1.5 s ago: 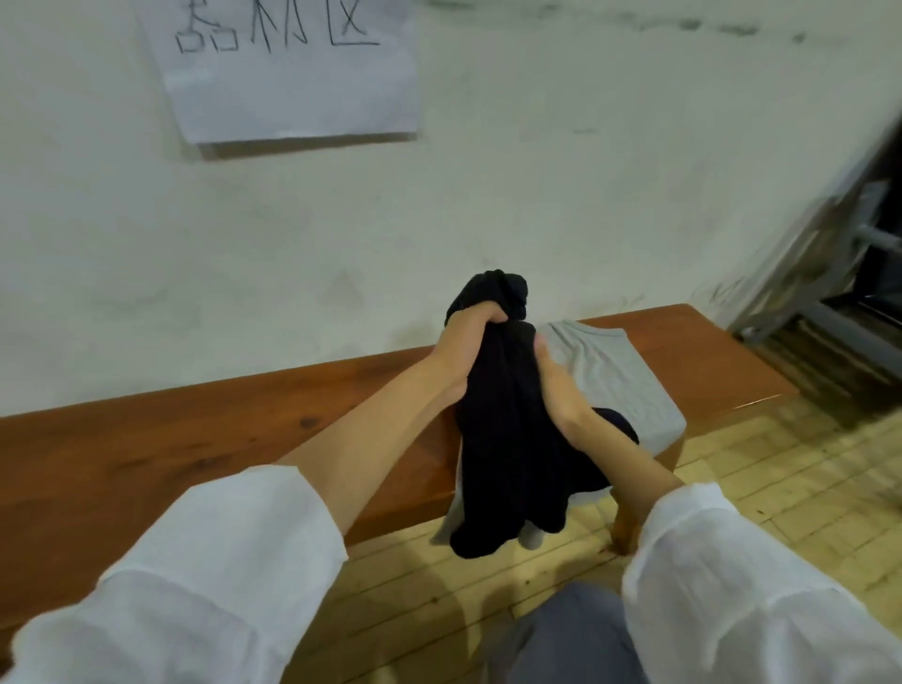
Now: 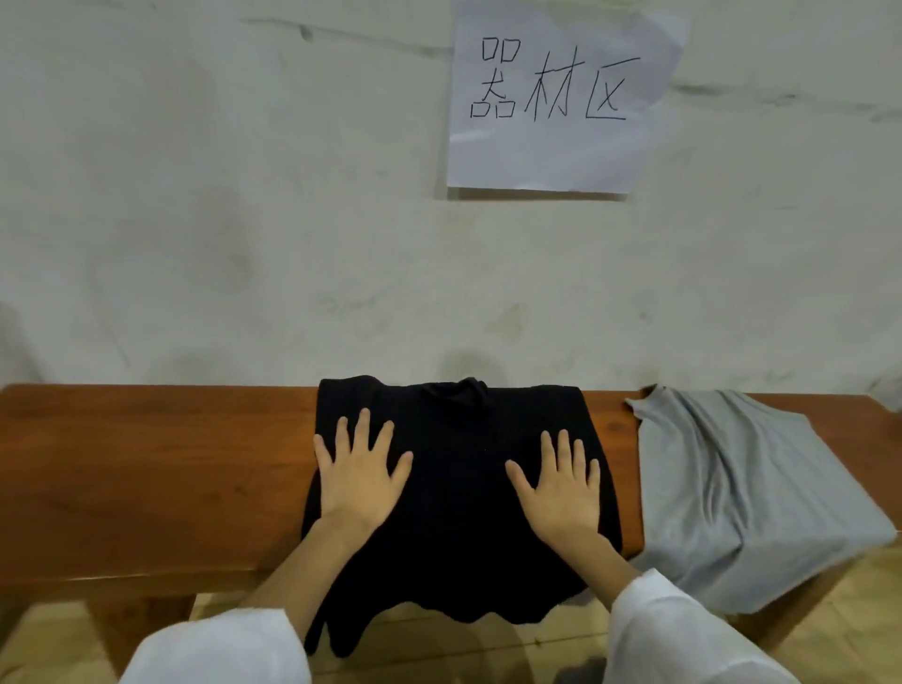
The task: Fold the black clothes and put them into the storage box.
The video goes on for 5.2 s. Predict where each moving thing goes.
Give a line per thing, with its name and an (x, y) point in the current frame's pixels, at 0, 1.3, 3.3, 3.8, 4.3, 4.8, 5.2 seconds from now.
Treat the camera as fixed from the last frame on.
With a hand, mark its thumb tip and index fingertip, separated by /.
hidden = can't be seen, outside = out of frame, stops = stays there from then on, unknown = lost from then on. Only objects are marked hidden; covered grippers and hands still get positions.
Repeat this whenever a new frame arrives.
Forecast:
black tank top: (458, 501) (440, 522) (431, 507) (427, 522) (441, 566) (457, 552) (442, 517)
left hand: (407, 448)/(388, 413) (293, 493)/(294, 440) (304, 619)/(283, 592) (293, 654)/(286, 657) (299, 627)/(296, 610) (254, 537)/(261, 520) (197, 460)/(216, 461)
right hand: (513, 457)/(548, 427) (525, 516)/(549, 464) (571, 610)/(573, 582) (560, 618)/(576, 600) (619, 610)/(637, 624) (639, 540)/(643, 529) (687, 463)/(669, 493)

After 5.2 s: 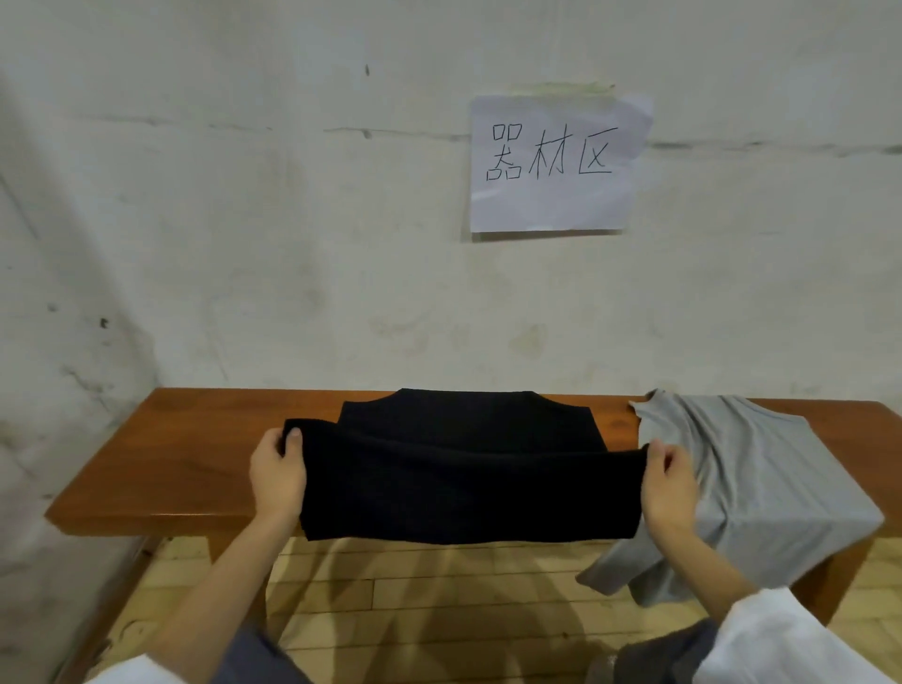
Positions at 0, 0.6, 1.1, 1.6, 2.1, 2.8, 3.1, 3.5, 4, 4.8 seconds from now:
black tank top: (465, 477) (472, 457) (464, 459) (467, 459) (462, 473) (466, 468) (468, 491) (467, 473) (460, 446) (463, 461)
left hand: (295, 428)/(306, 431) (359, 405)/(336, 389) (374, 443)/(359, 425) (386, 496)/(398, 541) (360, 527)/(356, 528) (307, 441)/(310, 444) (302, 436)/(302, 439) (320, 413)/(317, 426) (400, 407)/(402, 400) (448, 466)/(442, 438)
right hand: (659, 439)/(647, 465) (607, 401)/(617, 403) (546, 451)/(563, 431) (545, 496)/(543, 529) (560, 528)/(560, 535) (645, 439)/(620, 448) (660, 446)/(636, 467) (633, 419)/(615, 439) (520, 427)/(522, 426) (503, 475)/(506, 456)

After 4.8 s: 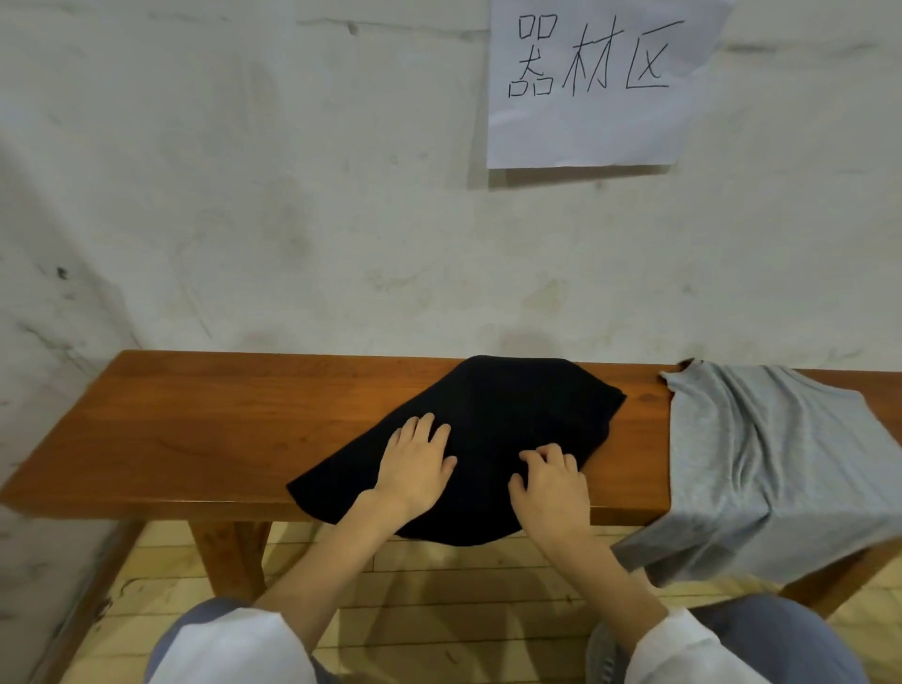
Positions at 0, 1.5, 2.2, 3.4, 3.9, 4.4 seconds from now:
black tank top: (472, 444) (481, 491) (504, 390) (482, 457) (492, 453) (485, 446)
left hand: (455, 449)/(448, 416) (446, 499)/(436, 480) (426, 299)/(435, 292) (426, 399)/(429, 391) (415, 380)/(415, 357) (445, 405)/(432, 379)
right hand: (518, 461)/(521, 438) (556, 486)/(542, 466) (603, 310)/(599, 307) (523, 431)/(502, 407) (533, 395)/(545, 388) (513, 397)/(521, 372)

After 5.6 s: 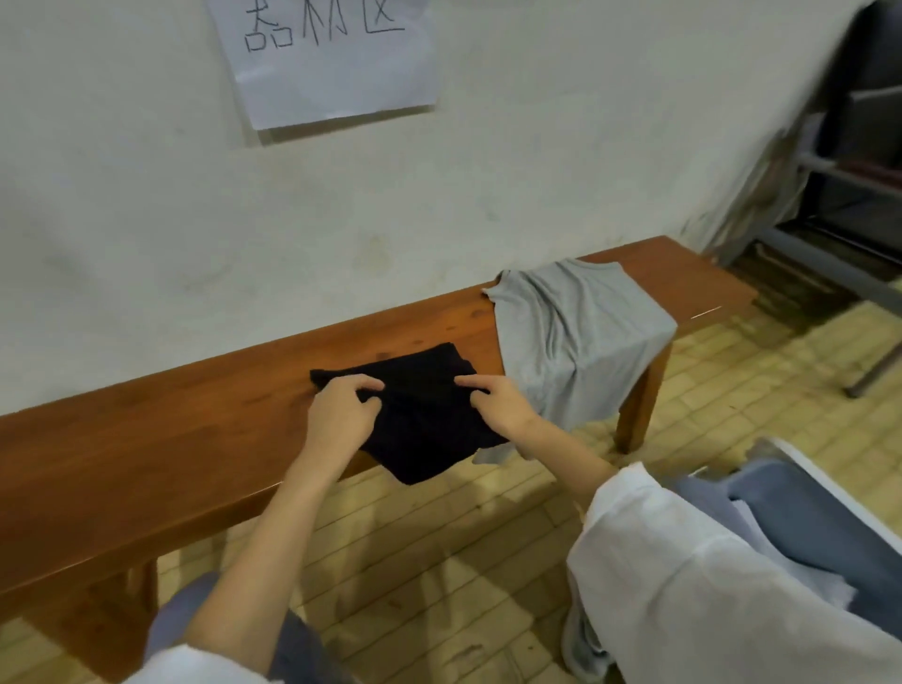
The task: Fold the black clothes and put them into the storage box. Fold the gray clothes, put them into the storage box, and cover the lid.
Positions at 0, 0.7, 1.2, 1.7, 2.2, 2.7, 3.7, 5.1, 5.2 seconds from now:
black tank top: (419, 409) (843, 508) (843, 602) (793, 567) (766, 565) (760, 570) (849, 570) hidden hidden
gray tank top: (578, 338) (578, 338) (578, 338) (578, 338) (578, 338) (578, 338) (578, 338) (389, 406) (381, 408)
left hand: (375, 393)/(382, 377) (798, 466)/(793, 456) (779, 542)/(797, 545) (725, 530)/(737, 528) (751, 583)/(738, 525) (735, 598)/(733, 537) (703, 450)/(710, 447) (323, 455)/(300, 433) (308, 446)/(288, 438)
right hand: (479, 393)/(458, 379) (873, 513)/(853, 475) (883, 647)/(879, 617) (803, 614)/(821, 601) (770, 560)/(798, 559) (783, 580)/(831, 598) (716, 448)/(706, 453) (330, 477)/(320, 444) (335, 453)/(327, 434)

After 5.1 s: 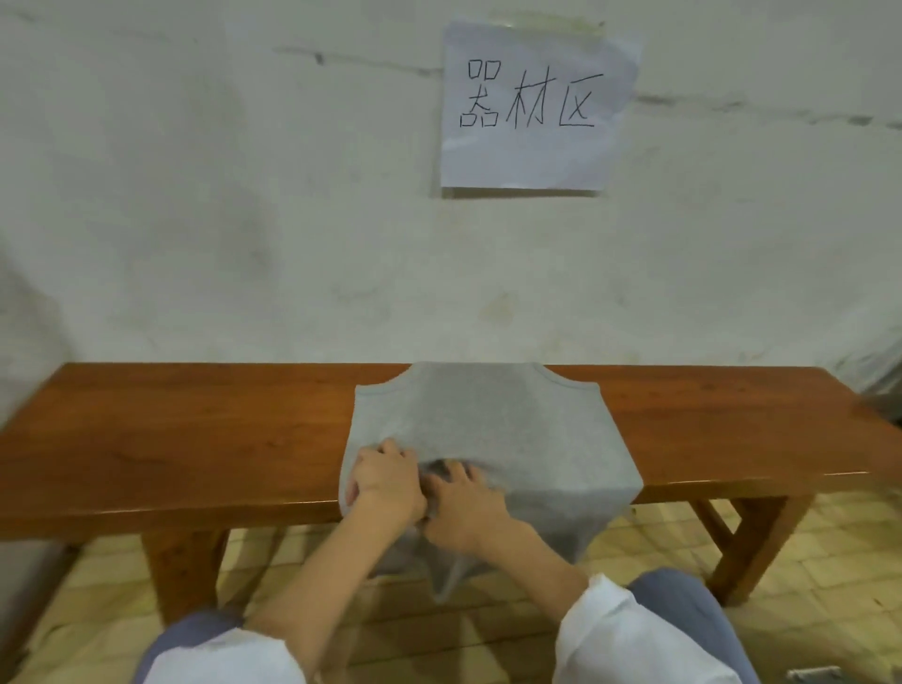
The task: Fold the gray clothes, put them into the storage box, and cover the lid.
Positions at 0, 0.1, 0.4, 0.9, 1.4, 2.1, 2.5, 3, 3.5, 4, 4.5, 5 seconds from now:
gray tank top: (486, 458) (480, 458) (474, 471) (474, 462) (474, 462) (464, 465) (464, 470) (471, 488) (492, 492) (497, 461) (492, 431) (474, 442)
left hand: (415, 485)/(398, 456) (404, 472)/(387, 457) (404, 436)/(380, 402) (401, 423)/(379, 390) (430, 504)/(436, 505) (352, 573)/(349, 559) (339, 591)/(344, 593) (345, 596)/(337, 598) (380, 533)/(384, 510) (304, 408)/(307, 420) (333, 350)/(333, 358) (351, 376)/(344, 366)
right hand: (418, 510)/(415, 473) (430, 487)/(424, 466) (531, 435)/(560, 407) (529, 432)/(559, 402) (518, 503)/(512, 496) (570, 547)/(574, 544) (559, 573)/(577, 581) (584, 572)/(597, 561) (652, 526)/(637, 509) (692, 418)/(682, 431) (644, 369)/(640, 387) (583, 378)/(593, 384)

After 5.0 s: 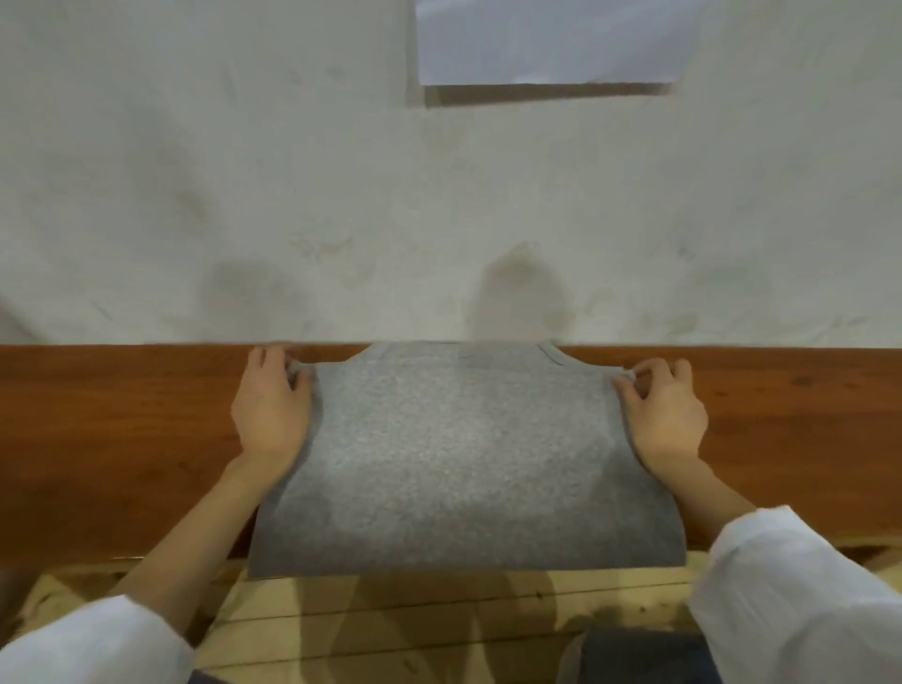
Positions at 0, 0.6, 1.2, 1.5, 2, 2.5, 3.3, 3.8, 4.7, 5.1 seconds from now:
gray tank top: (465, 458) (465, 468) (465, 468) (462, 467) (454, 472) (455, 568) (447, 450) (449, 443) (423, 469) (425, 485)
left hand: (300, 371)/(293, 356) (440, 442)/(420, 384) (421, 618)/(427, 631) (335, 599)/(343, 579) (266, 585)/(258, 599) (99, 623)/(82, 666) (292, 363)/(307, 365) (452, 417)/(471, 384) (412, 470)/(371, 429) (408, 519)/(406, 439)
right hand: (624, 374)/(637, 380) (520, 432)/(547, 380) (497, 563)/(491, 593) (560, 563)/(550, 555) (669, 523)/(651, 514) (886, 612)/outside (612, 355)/(577, 366) (458, 460)/(475, 436) (466, 492)/(485, 434) (486, 498)/(484, 453)

